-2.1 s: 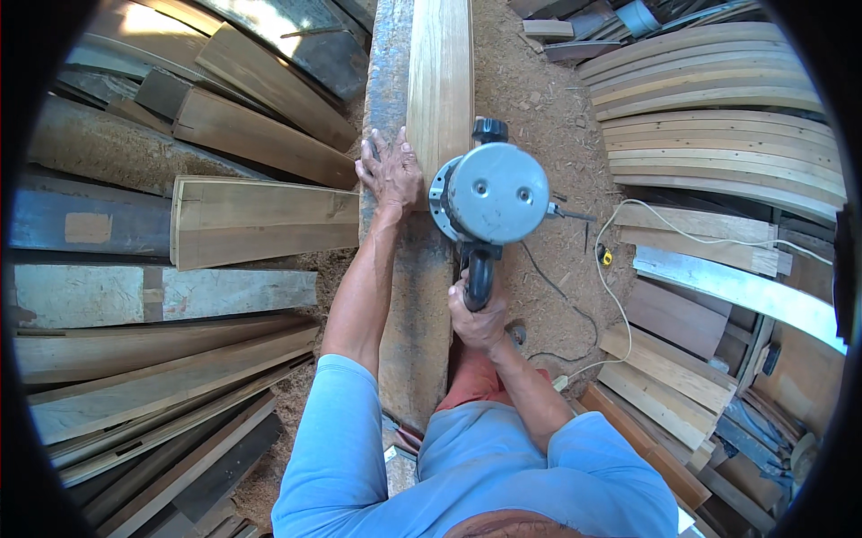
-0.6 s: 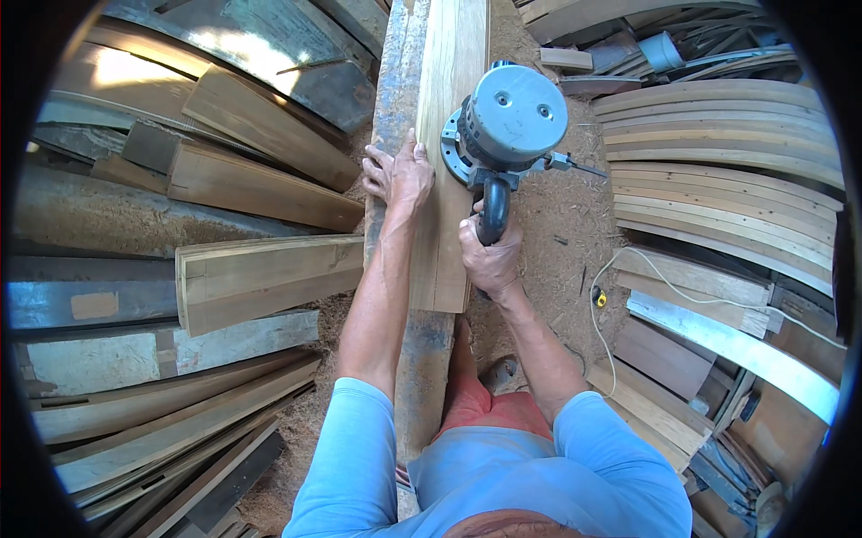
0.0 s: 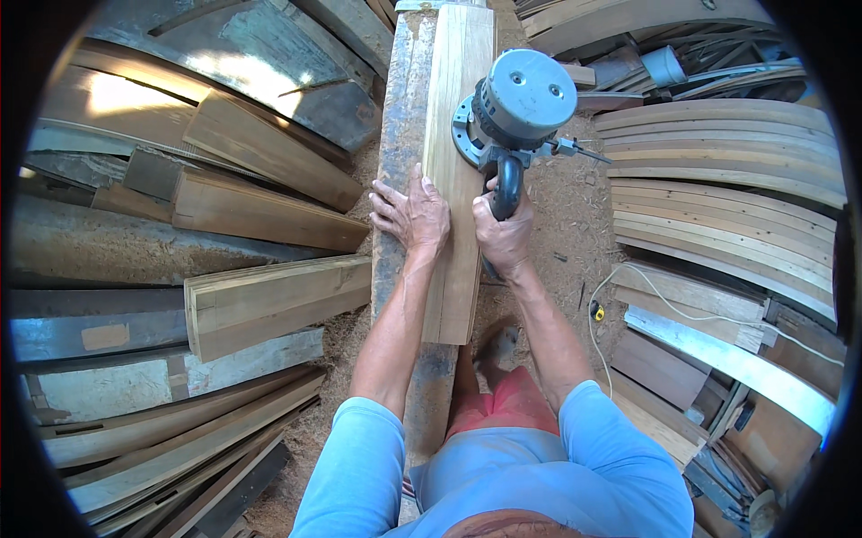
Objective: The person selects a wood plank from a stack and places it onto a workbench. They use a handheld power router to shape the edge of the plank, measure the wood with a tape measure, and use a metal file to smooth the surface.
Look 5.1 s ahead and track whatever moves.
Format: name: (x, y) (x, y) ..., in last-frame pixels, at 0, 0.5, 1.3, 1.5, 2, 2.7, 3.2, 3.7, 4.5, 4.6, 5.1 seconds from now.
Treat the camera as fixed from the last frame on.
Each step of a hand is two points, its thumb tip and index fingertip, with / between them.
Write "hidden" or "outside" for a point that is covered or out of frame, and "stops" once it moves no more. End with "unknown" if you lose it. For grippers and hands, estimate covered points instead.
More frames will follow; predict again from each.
blue-grey power router: (517, 110) (515, 50) outside outside (581, 84) (558, 199) (553, 223) stops
light grooved wooden plank: (455, 175) (455, 163) (461, 150) (461, 150) (450, 151) (413, 178) (396, 164) (426, 166) (437, 174) (437, 171) (430, 180)
left hand: (425, 182)/(411, 167) (426, 190)/(412, 172) (426, 198)/(413, 178) (422, 197)/(410, 178) (414, 198)/(404, 180) (389, 200)/(377, 186) (383, 197)/(372, 184) (397, 186)/(383, 172) (457, 261)/(407, 223) (453, 264)/(407, 222) (439, 263)/(401, 218)
right hand: (481, 202)/(490, 187) (486, 132)/(494, 121) (492, 46)/(498, 39) (495, 22)/(501, 14) (576, 86)/(577, 92) (565, 202)/(564, 202) (548, 260)/(544, 263) (521, 272)/(521, 268) (420, 341)/(446, 322) (422, 339)/(444, 321) (499, 334)/(508, 331)

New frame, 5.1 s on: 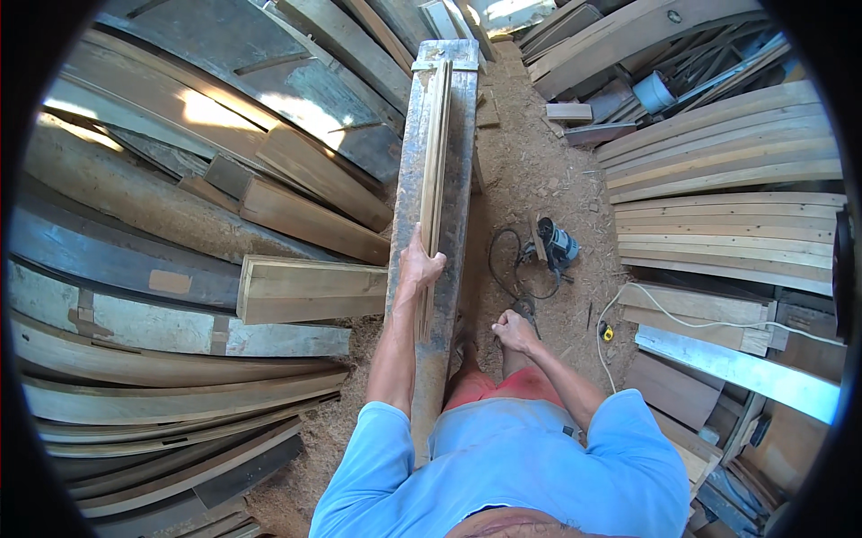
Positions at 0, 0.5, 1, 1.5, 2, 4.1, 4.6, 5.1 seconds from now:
light grooved wooden plank: (432, 195) (424, 199) (433, 244) (439, 258) (428, 315) (395, 300) (376, 306) (370, 299)
left hand: (439, 256)/(412, 223) (426, 252)/(413, 227) (437, 330)/(412, 299) (437, 341)/(397, 319) (410, 347)/(399, 342) (404, 292)/(385, 268) (391, 283)/(355, 276) (385, 282)/(355, 274)
right hand: (494, 326)/(503, 326) (492, 329)/(500, 329) (452, 289)/(469, 276) (436, 269)/(437, 265) (441, 274)/(442, 275) (569, 380)/(571, 382) (600, 338)/(612, 337) (606, 331)/(618, 332)

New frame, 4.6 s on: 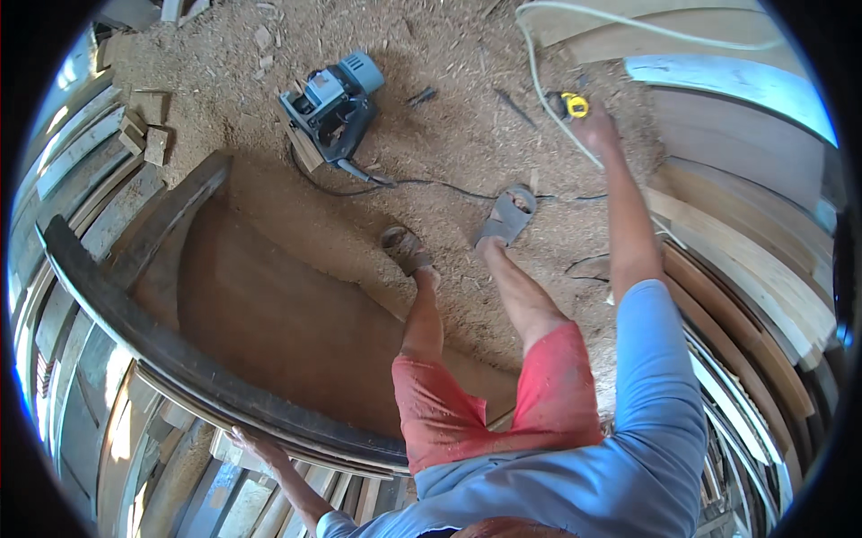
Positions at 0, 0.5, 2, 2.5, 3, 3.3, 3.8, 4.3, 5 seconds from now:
light grooved wooden plank: (256, 433) (249, 432) (256, 390) (255, 388) (238, 466) outside (210, 534) outside outside
yellow and black tape measure: (572, 105) (586, 98) (478, 376) (465, 360) (445, 429) (364, 496) (362, 524) outside outside
left hand: (234, 426)/(228, 427) (233, 424)/(228, 422) (307, 405)/(242, 392) (301, 394)/(237, 388) (287, 462)/(219, 467) outside outside/(223, 530) outside outside
right hand: (575, 118)/(595, 99) (572, 104)/(594, 90) (469, 394)/(482, 359) (449, 371)/(466, 351) (445, 427)/(447, 412) (364, 498)/(359, 481) (361, 528)/(347, 512) outside unknown

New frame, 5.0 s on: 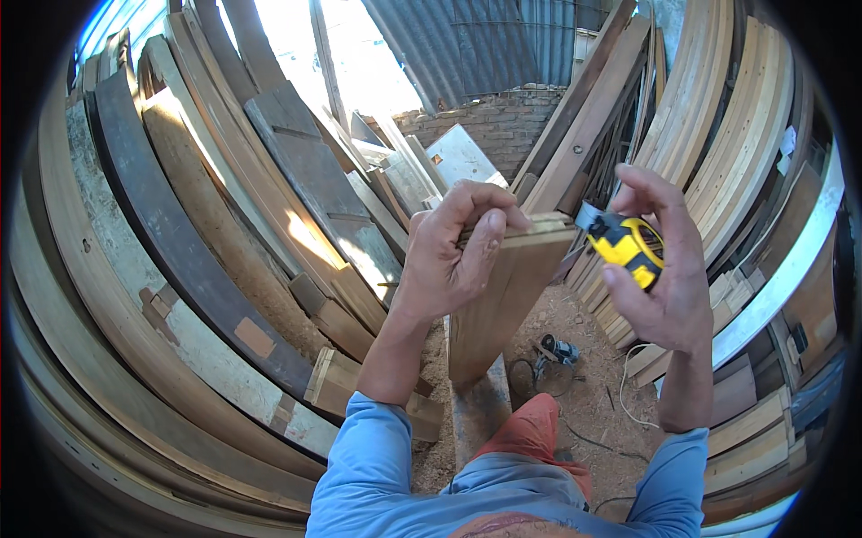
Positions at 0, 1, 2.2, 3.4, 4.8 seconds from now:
light grooved wooden plank: (501, 296) (465, 301) (491, 308) (493, 311) (487, 327)
yellow and black tape measure: (625, 249) (700, 258) (663, 264) (648, 281) (646, 313)
left hand: (505, 214)/(509, 200) (472, 289)/(413, 209) (498, 320)/(418, 262) (480, 319)/(408, 265) (468, 342)/(397, 294)
right hand: (613, 272)/(624, 176) (686, 273)/(679, 235) (651, 278)/(641, 242) (635, 295)/(623, 250) (629, 317)/(627, 272)

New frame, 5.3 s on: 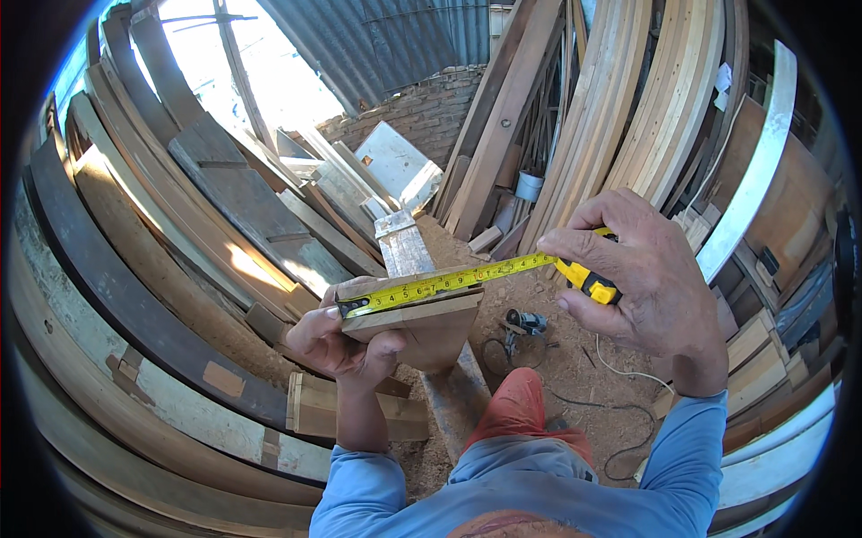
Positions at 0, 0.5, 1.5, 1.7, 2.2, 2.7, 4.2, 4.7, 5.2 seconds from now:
light grooved wooden plank: (423, 330) (431, 330) (445, 331) (441, 333) (440, 335) (438, 334) (435, 336) (445, 334) (449, 334)
yellow and black tape measure: (589, 281) (606, 281) (617, 289) (618, 292) (615, 292) (615, 292) (613, 284) (620, 281) (616, 274)
left hand: (409, 346)/(326, 314) (413, 351)/(311, 302) (444, 352)/(347, 310) (441, 354)/(346, 315) (444, 353)/(345, 320) (441, 357)/(349, 324) (440, 356)/(340, 312) (447, 358)/(351, 311) (451, 363)/(356, 312)
right hand: (572, 288)/(555, 245) (596, 295)/(577, 238) (606, 308)/(587, 248) (608, 306)/(589, 248) (604, 312)/(585, 253) (603, 311)/(585, 253) (596, 308)/(576, 256) (603, 302)/(585, 253) (596, 296)/(584, 264)

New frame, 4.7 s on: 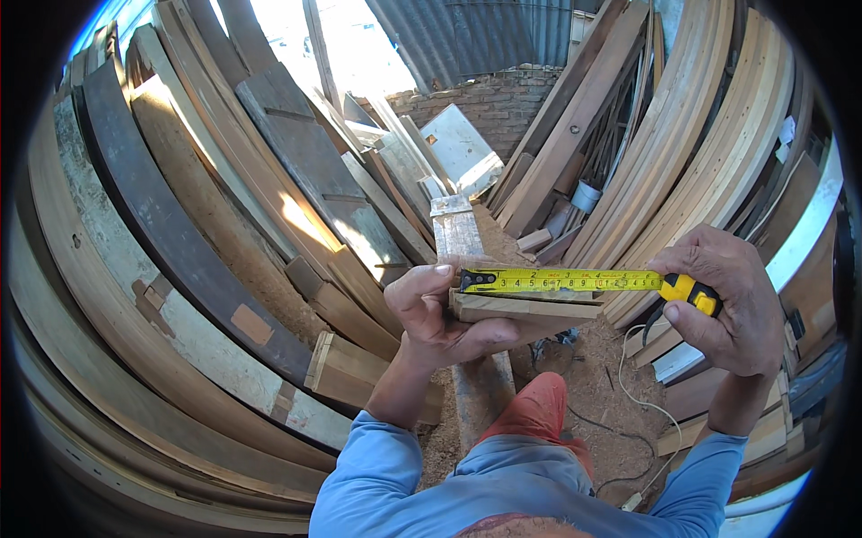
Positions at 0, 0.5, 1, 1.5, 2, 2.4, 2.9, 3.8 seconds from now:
left hand: (515, 340)/(436, 272) (516, 345)/(439, 274) (512, 346)/(439, 274) (520, 340)/(451, 277) (512, 341)/(443, 273) (513, 342)/(435, 277) (512, 341)/(440, 277) (514, 343)/(453, 280)
right hand: (672, 311)/(663, 261) (671, 303)/(658, 272) (667, 300)/(649, 271) (666, 304)/(650, 275) (664, 303)/(653, 266) (664, 302)/(658, 250) (662, 318)/(660, 256) (663, 318)/(655, 268)

